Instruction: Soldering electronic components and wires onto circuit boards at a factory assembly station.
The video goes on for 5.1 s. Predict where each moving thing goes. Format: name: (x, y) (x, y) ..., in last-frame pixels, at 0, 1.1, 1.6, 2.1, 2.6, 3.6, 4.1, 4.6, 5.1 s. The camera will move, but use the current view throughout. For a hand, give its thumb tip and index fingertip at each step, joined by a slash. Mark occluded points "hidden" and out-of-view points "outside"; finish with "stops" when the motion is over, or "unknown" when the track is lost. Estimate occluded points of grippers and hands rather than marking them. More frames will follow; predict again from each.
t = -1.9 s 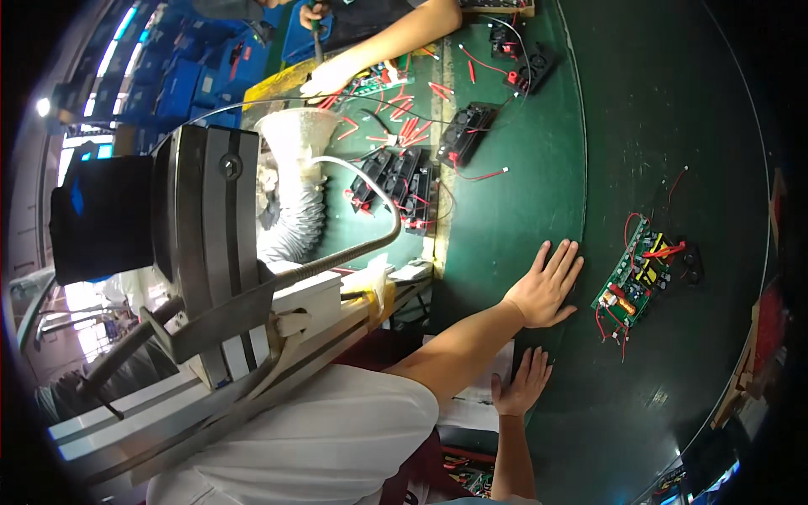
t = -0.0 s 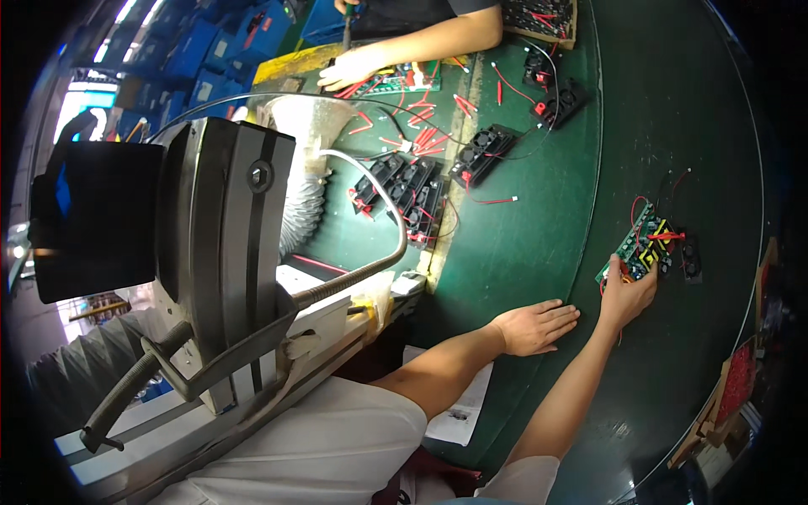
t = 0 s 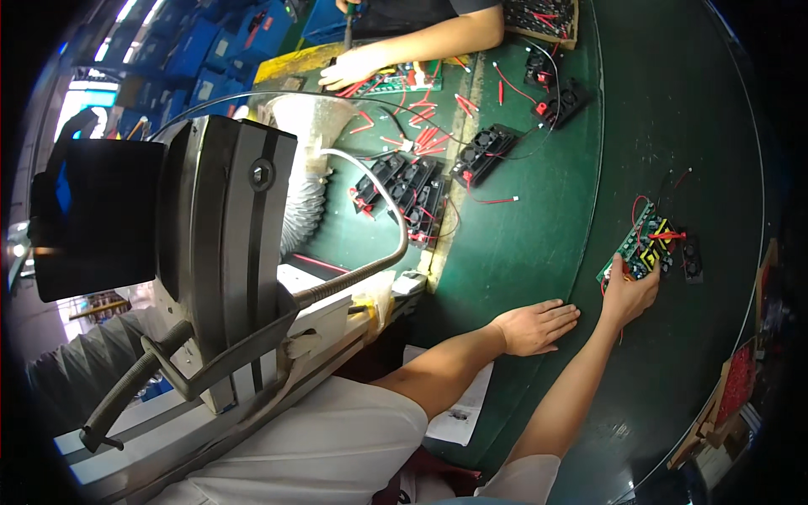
green circuit board with wires and attached black fan panel: (644, 247) (528, 203) stops
left hand: (554, 348)/(576, 317) (542, 350)/(563, 326) stops
right hand: (617, 254)/(657, 254) (497, 266)/(515, 246) (500, 385)/(503, 384) (479, 384)/(493, 381) (479, 382)/(494, 378) (474, 373)/(487, 373) stops

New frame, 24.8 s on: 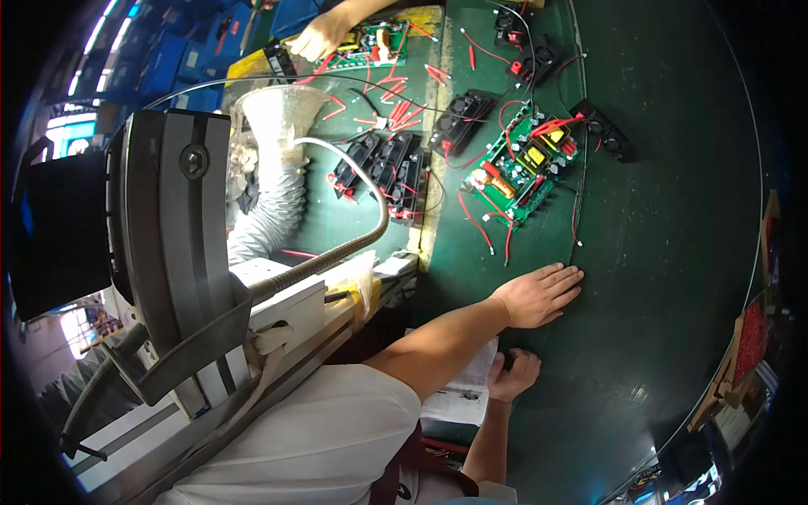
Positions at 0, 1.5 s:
left hand: (560, 312)/(578, 285) (590, 312)/(608, 286)

